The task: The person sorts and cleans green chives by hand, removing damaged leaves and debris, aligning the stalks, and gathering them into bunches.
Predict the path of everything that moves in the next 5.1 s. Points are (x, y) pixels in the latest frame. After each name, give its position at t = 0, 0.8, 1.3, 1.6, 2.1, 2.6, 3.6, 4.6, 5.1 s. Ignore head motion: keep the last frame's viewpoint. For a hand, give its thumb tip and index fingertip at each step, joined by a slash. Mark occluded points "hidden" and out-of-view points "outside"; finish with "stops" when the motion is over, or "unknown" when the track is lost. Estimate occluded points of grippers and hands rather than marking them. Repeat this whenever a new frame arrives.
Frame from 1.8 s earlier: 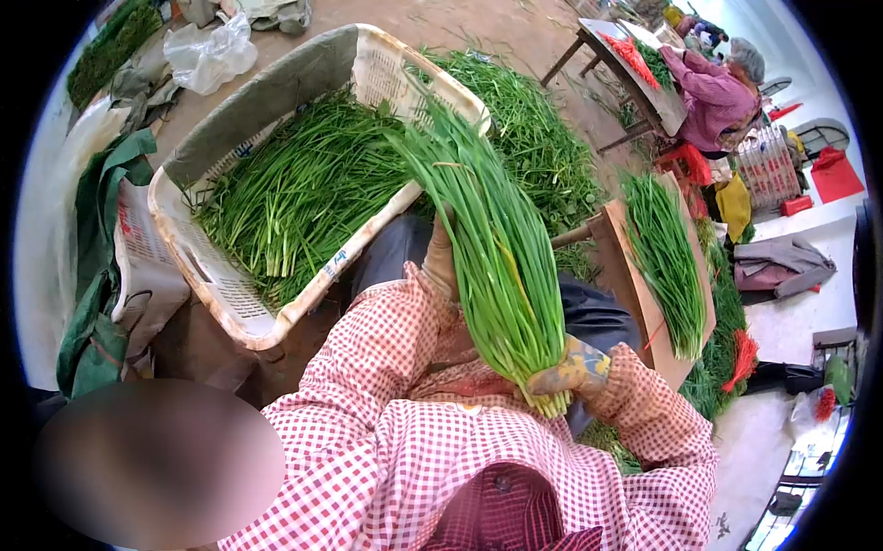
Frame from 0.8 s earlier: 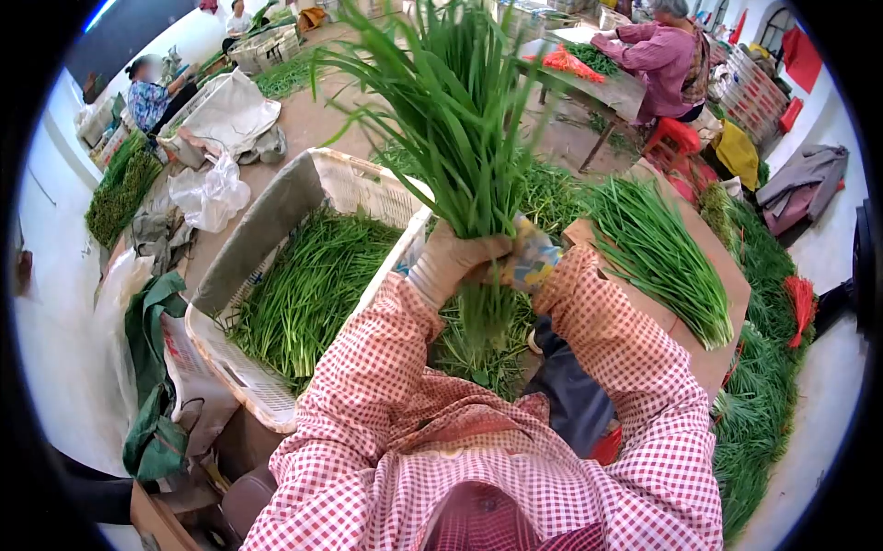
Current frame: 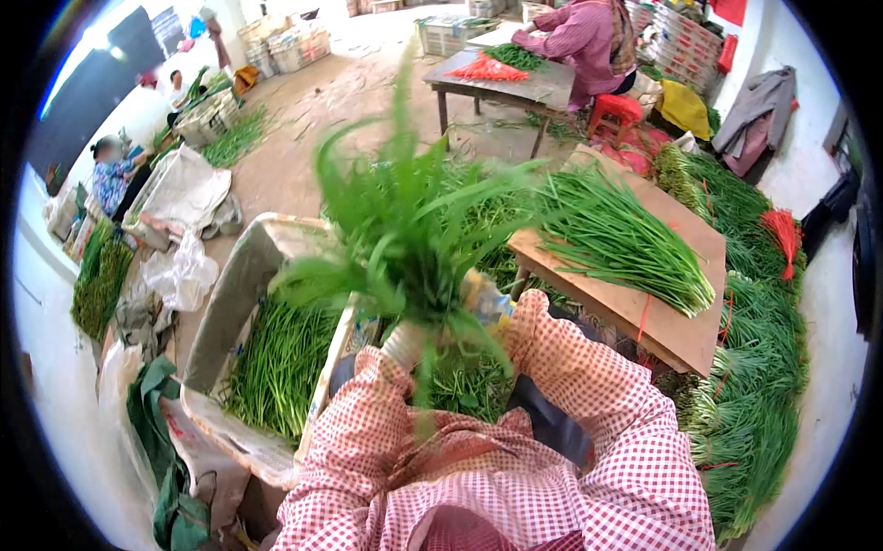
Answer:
bunch of green chives: (421, 262) (457, 262) (417, 351) (383, 343) (408, 415) (397, 406) (401, 410) (405, 414) (410, 412)
left hand: (418, 288)/(453, 281) (425, 358)/(434, 365) (422, 378)/(434, 356) (386, 388)/(402, 371) (402, 495)/(419, 455) (393, 481)/(412, 447) (415, 483)/(408, 450) (403, 469)/(396, 450) (411, 476)/(401, 442)
right hand: (502, 330)/(499, 271) (448, 300)/(441, 293) (417, 441)/(370, 428) (461, 367)/(433, 366) (496, 280)/(484, 288) (453, 364)/(465, 347) (474, 362)/(467, 337) (478, 315)/(482, 311) (430, 334)/(422, 325)

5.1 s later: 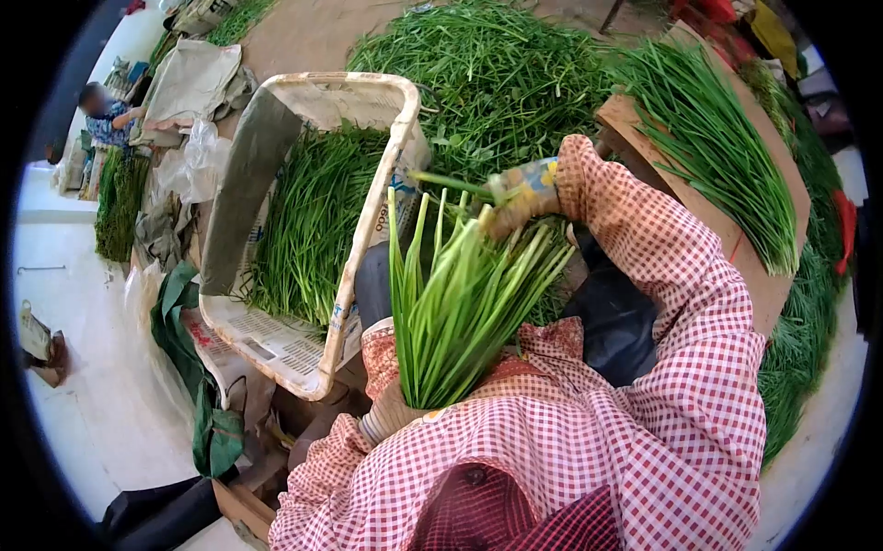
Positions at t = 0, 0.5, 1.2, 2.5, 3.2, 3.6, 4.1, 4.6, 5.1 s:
bunch of green chives: (453, 324) (456, 317) (456, 310) (447, 316) (435, 323) (411, 327) (422, 328) (427, 324) (384, 333)
left hand: (447, 408)/(439, 359) (432, 395)/(430, 353) (419, 377)/(434, 355) (442, 399)/(433, 361) (444, 416)/(433, 371) (399, 410)/(422, 370) (424, 420)/(427, 364) (439, 420)/(435, 370) (420, 422)/(408, 378)
right hand: (488, 228)/(475, 209) (487, 194)/(490, 195) (474, 190)/(475, 191) (500, 167)/(500, 165) (510, 194)/(502, 186) (559, 186)/(546, 180) (486, 272)/(472, 236) (553, 180)/(552, 174) (569, 160)/(562, 154)

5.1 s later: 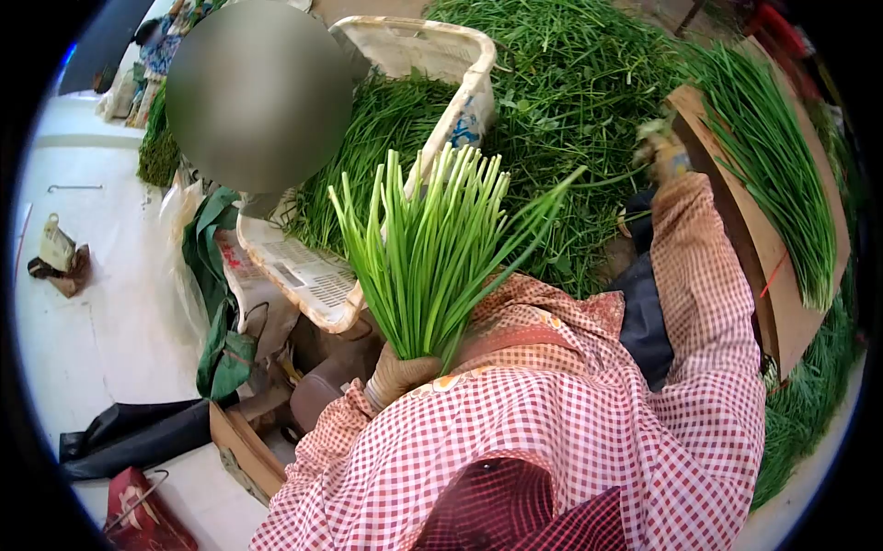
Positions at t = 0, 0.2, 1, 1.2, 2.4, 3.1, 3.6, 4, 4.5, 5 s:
bunch of green chives: (425, 269) (444, 270) (422, 271) (431, 268) (564, 289) (553, 280) (554, 291) (546, 301) (533, 273) (512, 254)
left hand: (442, 368)/(439, 321) (452, 359)/(453, 319) (424, 372)/(428, 333) (424, 364)/(433, 325) (470, 371)/(487, 284) (504, 357)/(504, 282) (506, 360)/(505, 290) (499, 355)/(506, 286) (495, 340)/(483, 273) (488, 319)/(472, 279)
right hand: (635, 138)/(628, 132) (511, 250)/(512, 208) (601, 140)/(596, 147) (580, 174)/(580, 197) (634, 152)/(595, 133) (622, 98)/(601, 104) (583, 173)/(550, 116) (548, 235)/(526, 221) (537, 168)/(538, 171) (576, 116)/(581, 112)

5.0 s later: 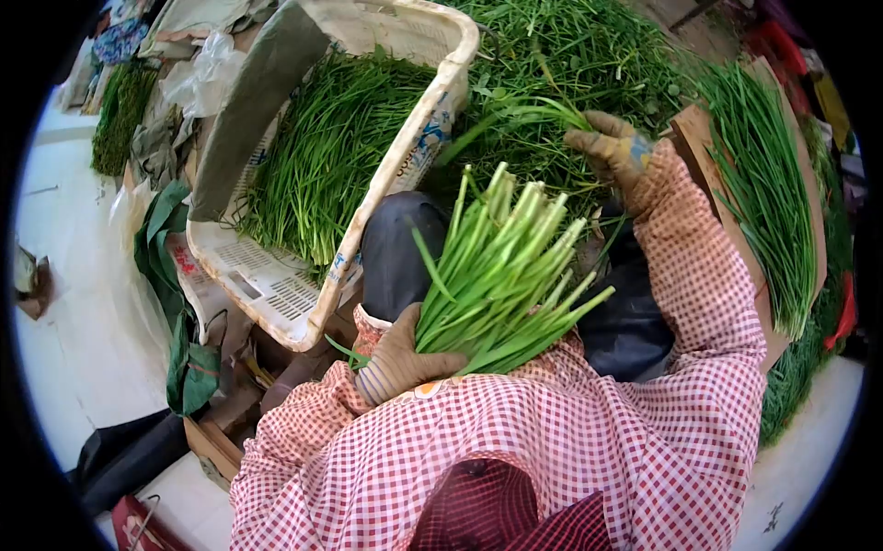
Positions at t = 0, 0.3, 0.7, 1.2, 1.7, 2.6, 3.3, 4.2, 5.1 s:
bunch of green chives: (490, 287) (480, 292) (480, 306) (492, 298) (495, 306) (502, 312) (496, 291) (493, 303) (451, 311)
few damaged chive leaves: (531, 116) (564, 129) (539, 216) (672, 169) (495, 203) (490, 190) (519, 138) hidden hidden
left hand: (467, 362)/(445, 309) (442, 340)/(437, 305) (445, 354)/(444, 313) (473, 371)/(446, 322) (482, 374)/(451, 327) (479, 367)/(468, 319) (469, 369)/(446, 316) (462, 370)/(437, 319) (404, 341)/(423, 323)
right hand: (573, 133)/(574, 121) (596, 200)/(585, 186) (529, 276)/(532, 241) (627, 218)/(609, 224) (516, 253)/(531, 221) (535, 253)/(540, 235) (529, 145)/(541, 125) (538, 138)/(541, 145) (473, 257)/(485, 245)

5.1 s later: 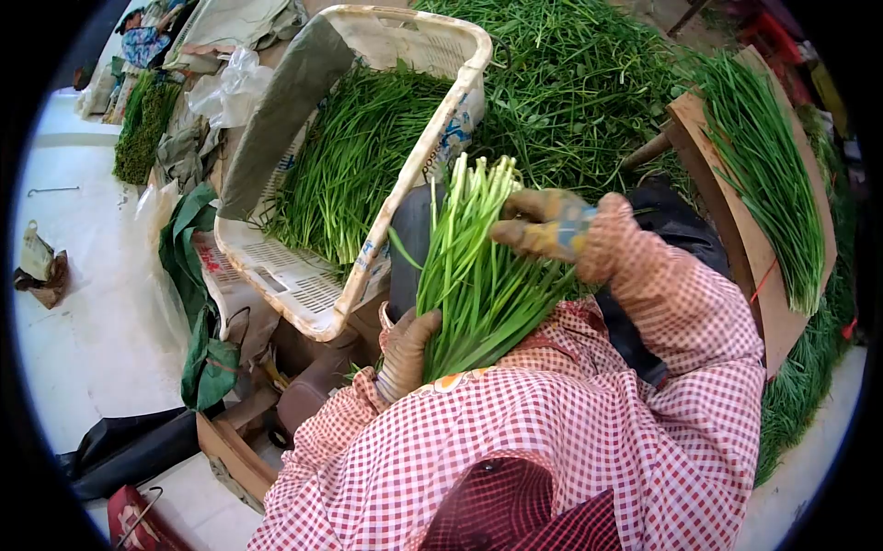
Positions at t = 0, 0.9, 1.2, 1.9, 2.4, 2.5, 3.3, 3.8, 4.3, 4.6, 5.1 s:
bunch of green chives: (476, 287) (492, 284) (486, 281) (450, 286) (519, 291) (533, 291) (537, 287) (528, 300) (490, 290) (505, 299) (551, 321)
left hand: (430, 314)/(449, 301) (456, 324)/(449, 305) (447, 320)/(446, 305) (406, 319)/(428, 299) (453, 336)/(453, 293) (462, 336)/(463, 292) (530, 313)/(558, 272) (525, 311)/(550, 268) (471, 304)/(509, 263) (508, 337)/(513, 253) (550, 355)/(560, 283)
right hand: (497, 223)/(507, 221) (510, 195)/(526, 196) (578, 81)/(581, 88) (554, 269)/(548, 261) (611, 148)/(535, 119) (618, 153)/(545, 129) (581, 138)/(575, 125) (517, 179)/(520, 177) (651, 267)/(583, 258) (620, 274)/(556, 172) (590, 264)/(601, 222)

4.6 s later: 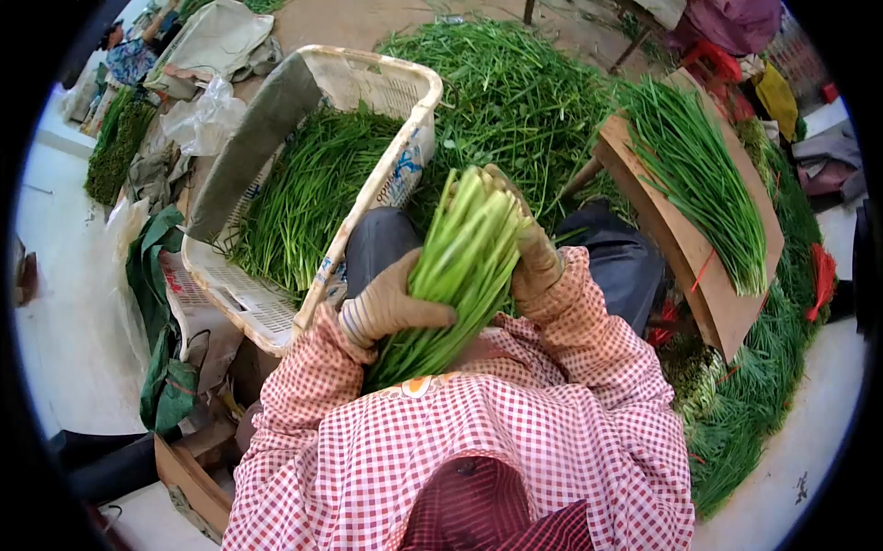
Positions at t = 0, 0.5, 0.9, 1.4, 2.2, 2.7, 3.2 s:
bunch of green chives: (448, 282) (492, 303) (528, 285) (524, 91) (465, 126) (641, 106) (714, 78)
left hand: (454, 317)/(456, 253) (495, 338)/(500, 281) (489, 322)/(499, 235) (486, 359)/(521, 319) (469, 203)/(498, 157) (609, 254)/(621, 201) (698, 148)/(707, 120)
right hand: (539, 237)/(487, 177) (518, 243)/(526, 210) (613, 187)/(614, 158) outside (578, 189)/(561, 166) (654, 178)/(644, 128) (703, 111)/(711, 86)

